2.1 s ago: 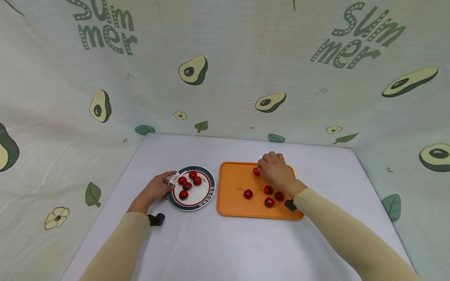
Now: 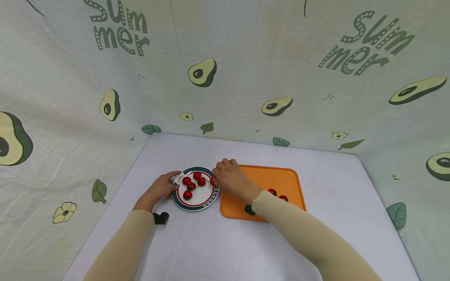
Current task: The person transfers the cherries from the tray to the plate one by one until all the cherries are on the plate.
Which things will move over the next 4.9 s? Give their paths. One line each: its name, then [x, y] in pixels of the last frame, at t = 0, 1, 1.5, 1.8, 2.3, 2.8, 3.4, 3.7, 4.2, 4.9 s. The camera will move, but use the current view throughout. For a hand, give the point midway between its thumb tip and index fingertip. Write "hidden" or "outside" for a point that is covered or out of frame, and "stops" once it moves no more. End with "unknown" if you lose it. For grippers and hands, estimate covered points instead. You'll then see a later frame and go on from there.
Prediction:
red cherry: [213, 182] [205, 188] [199, 188] [199, 188] [204, 188] stops
right hand: [216, 179] [206, 187] [201, 186] [203, 185] [208, 185] [233, 185] [281, 191] [287, 197] [291, 196] [292, 196]

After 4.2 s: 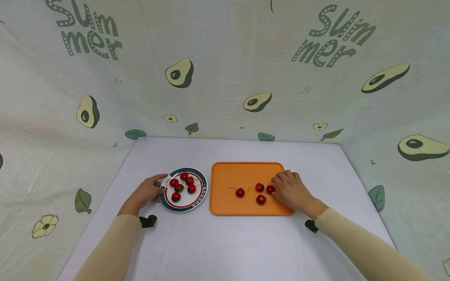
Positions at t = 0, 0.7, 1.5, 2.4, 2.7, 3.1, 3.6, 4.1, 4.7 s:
red cherry: [271, 190] [270, 186] [270, 187] [269, 178] [267, 176] [257, 173] [239, 171] [219, 174] [196, 187]
right hand: [276, 189] [278, 189] [280, 192] [280, 183] [275, 179] [265, 176] [247, 173] [226, 176] [201, 187]

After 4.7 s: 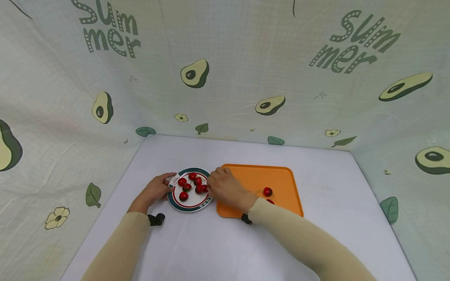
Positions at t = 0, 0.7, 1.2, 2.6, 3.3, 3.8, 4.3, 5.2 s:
red cherry: [205, 188] [195, 195] stops
right hand: [210, 188] [199, 194] [198, 192] [197, 194] [204, 194] [226, 191] [261, 190] [276, 201]

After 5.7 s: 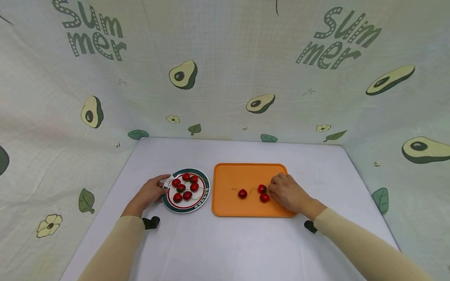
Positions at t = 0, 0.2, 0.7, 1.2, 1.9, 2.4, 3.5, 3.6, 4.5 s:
red cherry: [264, 197] [268, 193] [276, 184] [277, 178] [264, 172] [244, 174] [203, 184] [203, 184] [193, 184]
right hand: [272, 196] [276, 193] [282, 184] [283, 179] [270, 171] [250, 171] [206, 182] [205, 183] [200, 185]

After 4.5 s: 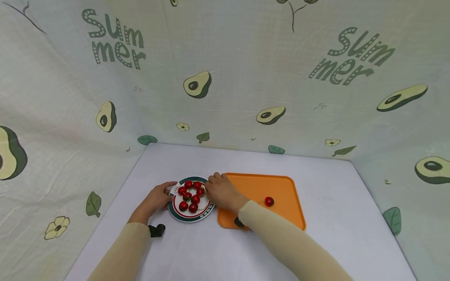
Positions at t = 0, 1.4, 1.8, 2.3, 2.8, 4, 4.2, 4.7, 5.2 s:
red cherry: [269, 201] [269, 201] [269, 201] [269, 201] [269, 201] [272, 200] [274, 200] [273, 191] [263, 187]
right hand: [207, 193] [259, 195] [263, 202] [267, 212] [279, 213] [284, 208] [285, 204] [280, 194] [270, 187]

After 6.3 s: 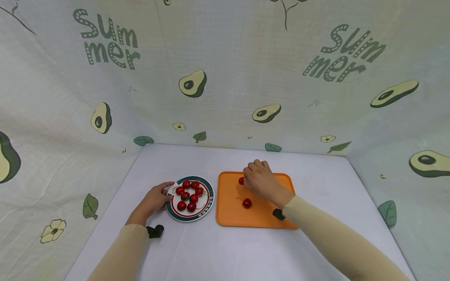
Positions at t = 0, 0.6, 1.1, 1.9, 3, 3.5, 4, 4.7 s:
red cherry: [242, 181] [230, 185] [221, 188] [211, 193] [205, 197] stops
right hand: [249, 180] [236, 184] [227, 187] [214, 191] [207, 195] [205, 196] [202, 198] [224, 190]

